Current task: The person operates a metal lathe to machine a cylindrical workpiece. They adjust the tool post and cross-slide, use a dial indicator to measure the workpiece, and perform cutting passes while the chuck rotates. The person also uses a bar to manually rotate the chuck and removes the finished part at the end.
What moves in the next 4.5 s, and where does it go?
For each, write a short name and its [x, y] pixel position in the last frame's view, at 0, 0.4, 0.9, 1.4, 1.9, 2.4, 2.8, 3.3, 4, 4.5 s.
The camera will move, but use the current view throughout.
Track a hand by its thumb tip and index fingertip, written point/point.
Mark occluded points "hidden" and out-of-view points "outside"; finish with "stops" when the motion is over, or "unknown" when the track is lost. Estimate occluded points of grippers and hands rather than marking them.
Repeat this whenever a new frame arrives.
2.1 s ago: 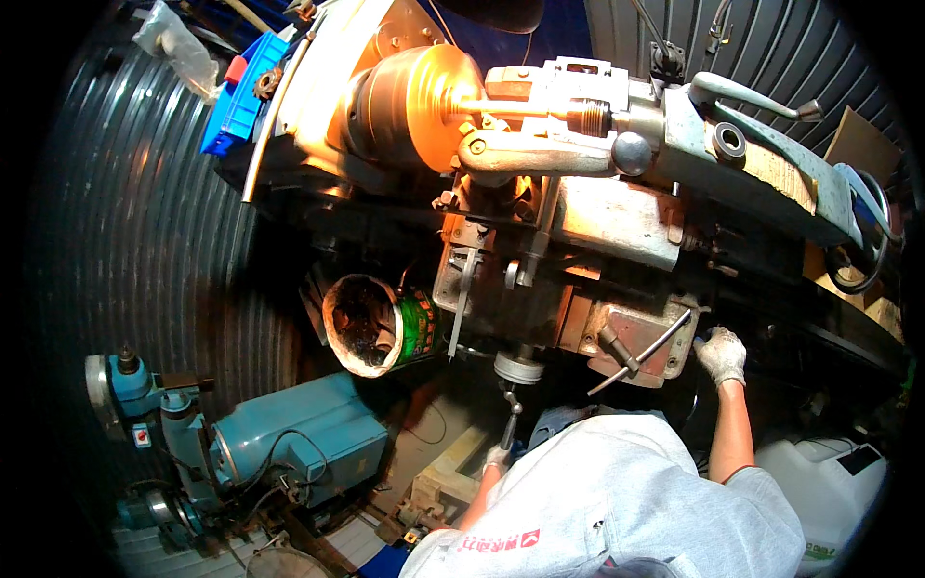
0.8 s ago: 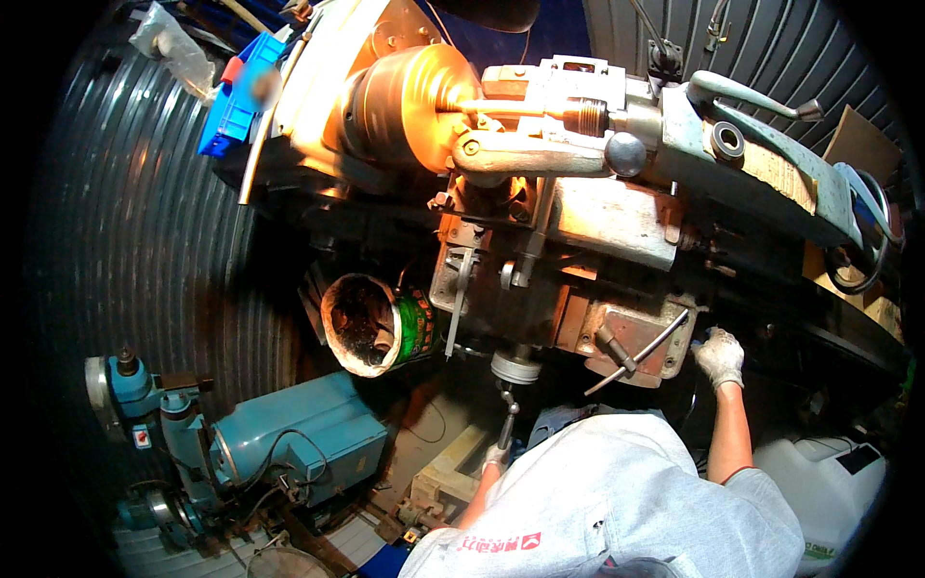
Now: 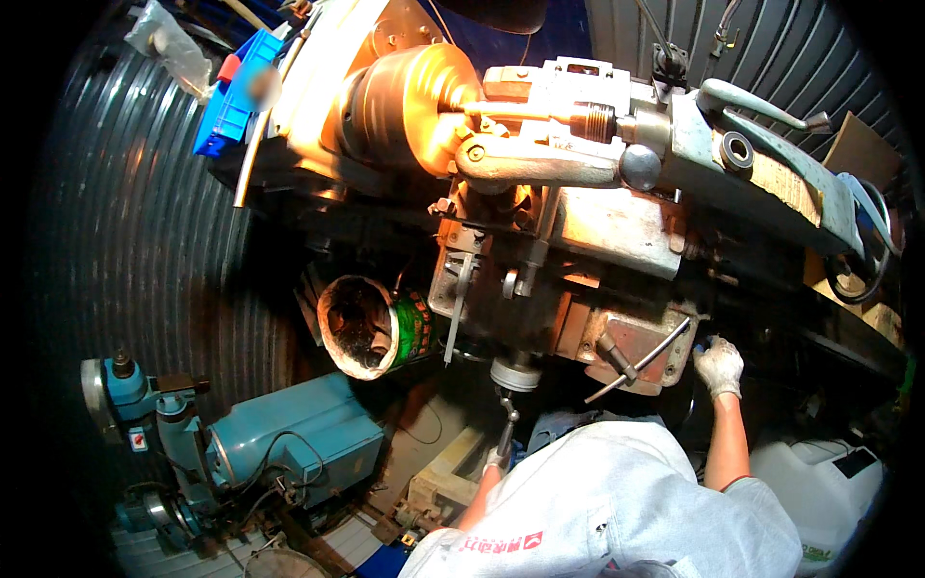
cross-slide crank handle with dial: [512, 412] [513, 414] [512, 414] [513, 416] [476, 424] [509, 407] stops
carriage handwheel: [471, 357] [471, 357] [471, 357] [471, 357] [471, 357] [471, 357] [471, 357] [477, 347] [498, 346] [499, 351]
left hand: [508, 442]/[511, 450] [510, 440]/[512, 448] [512, 443]/[512, 450] [513, 447]/[511, 455] [477, 469]/[469, 469] [444, 446]/[441, 439] [434, 399]/[438, 392] [503, 372]/[495, 361] [529, 384]/[526, 385] [527, 387]/[526, 389]
right hand: [699, 350]/[712, 340] [701, 349]/[708, 343] [703, 351]/[708, 347] [732, 357]/[730, 345] [687, 389]/[686, 388] [665, 398]/[671, 403] [687, 395]/[690, 395] [649, 433]/[655, 430] [618, 447]/[627, 444] [576, 444]/[584, 437]

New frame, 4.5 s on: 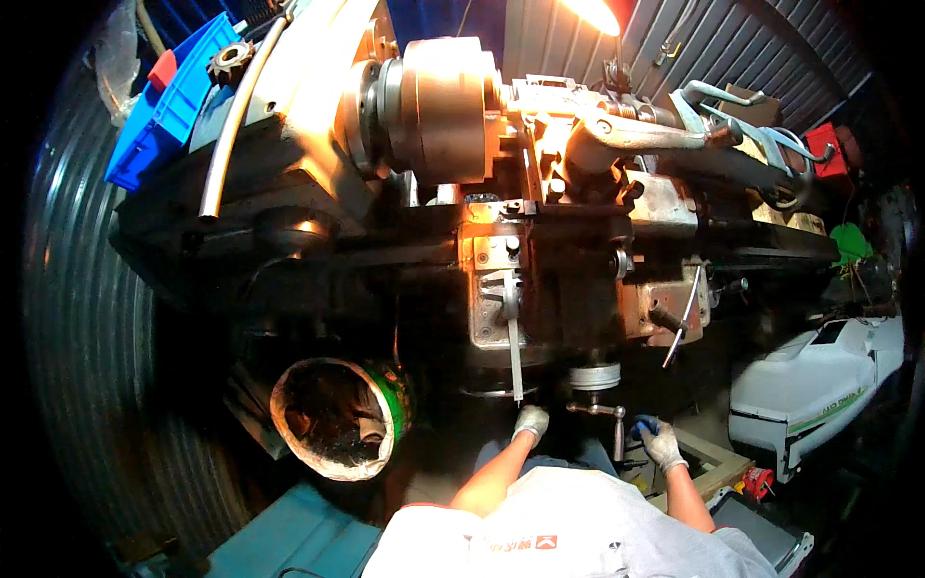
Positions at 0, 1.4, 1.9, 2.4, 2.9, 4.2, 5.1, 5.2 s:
dial caliper: hidden hidden hidden hidden hidden [602, 441] [456, 94] [460, 87]
carriage handwheel: [500, 392] [503, 396] [500, 395] [508, 386] [476, 324] hidden hidden hidden
left hand: [544, 413]/[541, 417] [523, 405]/[516, 404] [536, 412]/[532, 410] [523, 395]/[521, 385] [511, 354]/[510, 343] [579, 447]/[615, 400] [463, 106]/[485, 75] [456, 93]/[498, 74]
right hand: [639, 428]/[638, 420] [604, 440]/[609, 429] [602, 436]/[603, 415] [608, 466]/[637, 452] [549, 547]/[561, 548] [635, 461]/[652, 438] [498, 165]/[478, 163] [495, 149]/[478, 148]

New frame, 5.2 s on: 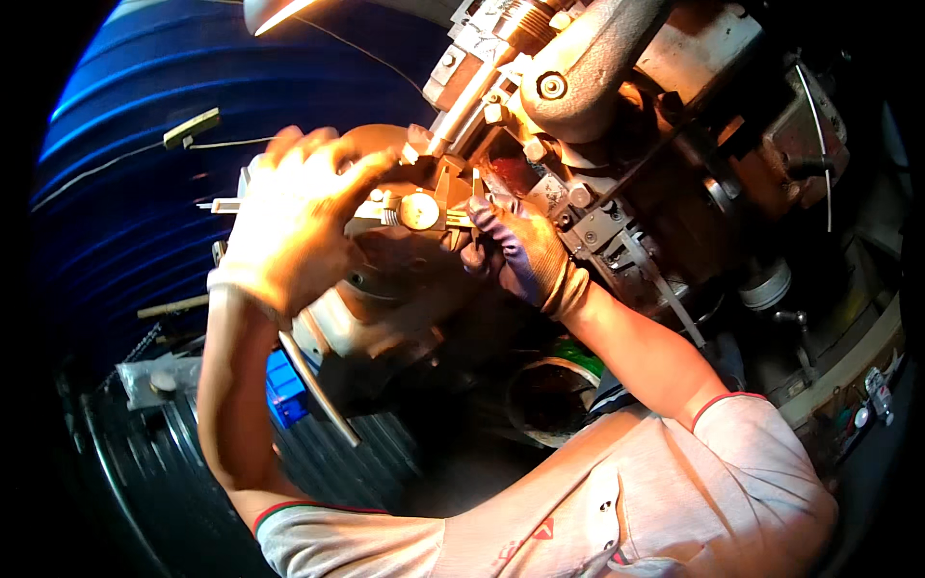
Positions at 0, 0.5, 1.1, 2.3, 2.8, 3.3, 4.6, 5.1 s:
dial caliper: [379, 212] [383, 166] [384, 157] [389, 145] [388, 147] [390, 145] [363, 241] [753, 340]
left hand: [381, 230]/[383, 160] [377, 171]/[396, 148] [372, 164]/[394, 138] [373, 152]/[403, 127] [372, 158]/[404, 129] [378, 156]/[403, 127] [347, 272]/[367, 202] [685, 344]/[672, 277]
right hand: [477, 200]/[463, 216] [465, 166]/[451, 175] [469, 162]/[457, 164] [470, 151]/[452, 165] [459, 160]/[452, 169] [463, 157]/[448, 166] [473, 246]/[453, 217] [753, 429]/[750, 384]

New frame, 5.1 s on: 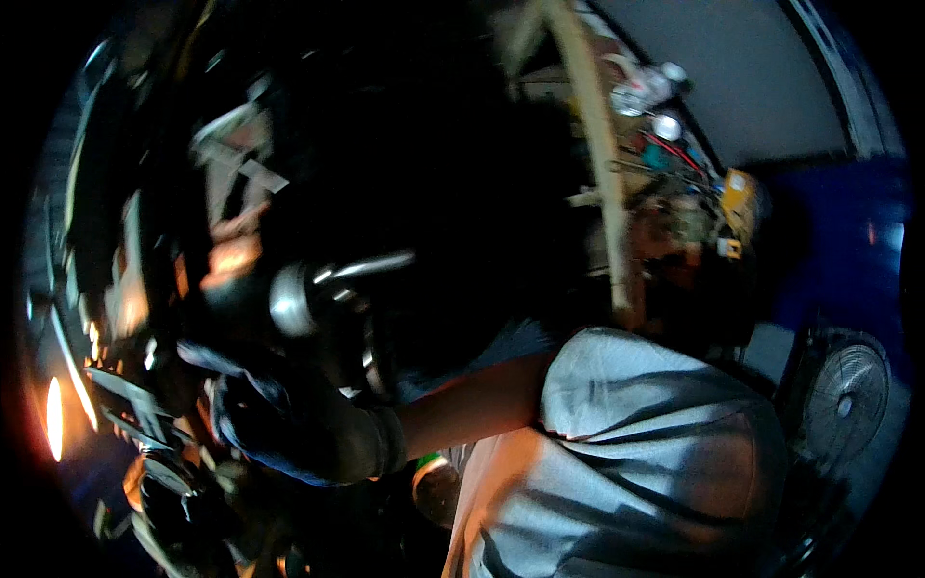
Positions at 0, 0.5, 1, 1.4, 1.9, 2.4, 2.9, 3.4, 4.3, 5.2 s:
dial caliper: [156, 441] [692, 224] hidden hidden hidden hidden hidden hidden hidden hidden
cross-slide crank handle with dial: [340, 279] [340, 279] [340, 279] [340, 279] [340, 279] [350, 275] [363, 271] [329, 290] [387, 235] [389, 235]
carriage handwheel: [373, 361] [373, 361] [373, 361] [373, 361] [383, 361] [422, 312] [429, 311] [414, 321] [420, 311] [401, 335]
left hand: [154, 477]/[142, 451] [691, 284]/[694, 255] [576, 300]/[563, 289] [435, 355]/[435, 348] [397, 369]/[400, 365] [453, 311]/[459, 307] [436, 307]/[437, 297] [440, 301]/[443, 295] [434, 262]/[438, 260] [418, 344]/[419, 337]
right hand: [282, 466]/[242, 441] [690, 295]/[695, 277] [685, 272]/[687, 266] [727, 206]/[727, 204] [430, 204]/[419, 171] [415, 244]/[425, 221] [430, 297]/[449, 271] [399, 253]/[420, 235] [410, 195]/[411, 193] [425, 258]/[435, 251]

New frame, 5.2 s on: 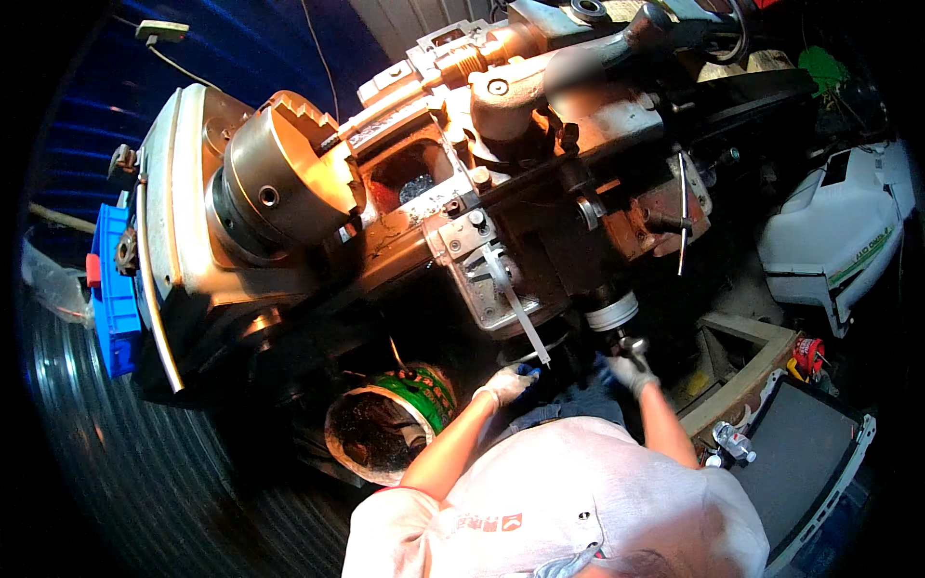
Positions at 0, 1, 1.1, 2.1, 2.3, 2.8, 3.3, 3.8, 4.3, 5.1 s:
tool post clamping lever with ball end: [564, 69] [564, 69] [564, 69] [564, 69] [564, 69] [564, 69] [564, 69] [555, 58] [469, 84] [476, 192]
square tool post with bolts and tools: [513, 137] [513, 137] [510, 139] [530, 146] [524, 154] [547, 146] [529, 152] [530, 130] [512, 159] [508, 149]
left hand: [538, 379]/[534, 372] [561, 214]/[564, 158] [571, 135]/[545, 70] [587, 120]/[547, 83] [591, 125]/[549, 87] [606, 131]/[566, 94] [582, 150]/[545, 104] [580, 114]/[517, 80] [477, 192]/[444, 157] [257, 267]/[325, 205]
right hand: [604, 362]/[607, 364] [625, 343]/[629, 344] [613, 357]/[622, 358] [611, 360]/[617, 363] [640, 352]/[650, 355] [636, 345]/[642, 350] [662, 336]/[672, 328] outside [428, 75]/[438, 80] [422, 300]/[423, 280]

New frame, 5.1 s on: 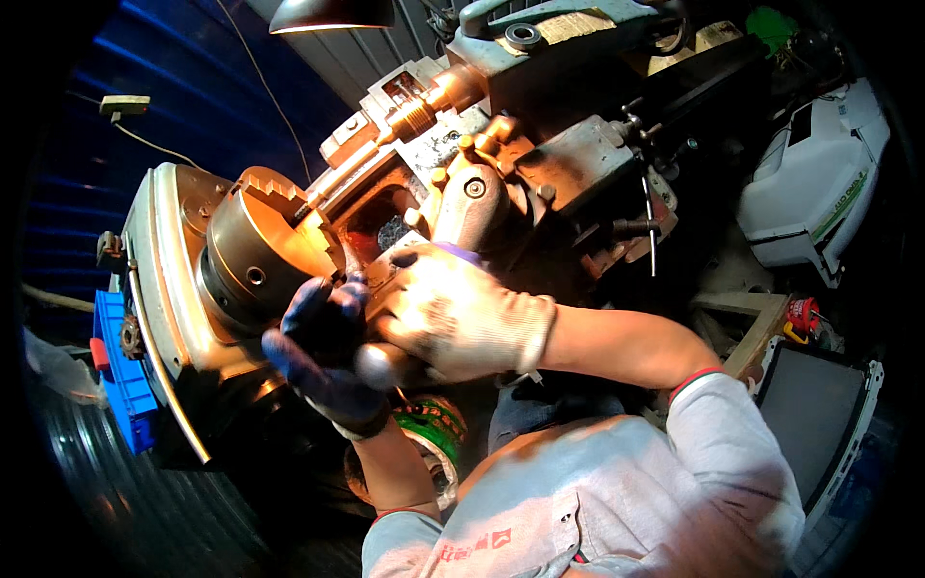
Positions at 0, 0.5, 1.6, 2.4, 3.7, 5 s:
tool post clamping lever with ball end: [451, 238] [529, 236] [571, 199] [564, 124] [626, 124] [626, 124]
square tool post with bolts and tools: [474, 195] [481, 205] [519, 184] [524, 179] [550, 190] [550, 190]
left hand: [266, 345]/[316, 285] [427, 219]/[407, 199] [515, 271]/[487, 238] [494, 274]/[480, 245] [538, 384]/[552, 373] [410, 375]/[415, 381]
right hand: [414, 351]/[412, 334] [579, 336]/[597, 325] [599, 231]/[605, 211] [581, 59]/[576, 56] [631, 372]/[642, 345] [627, 372]/[631, 357]

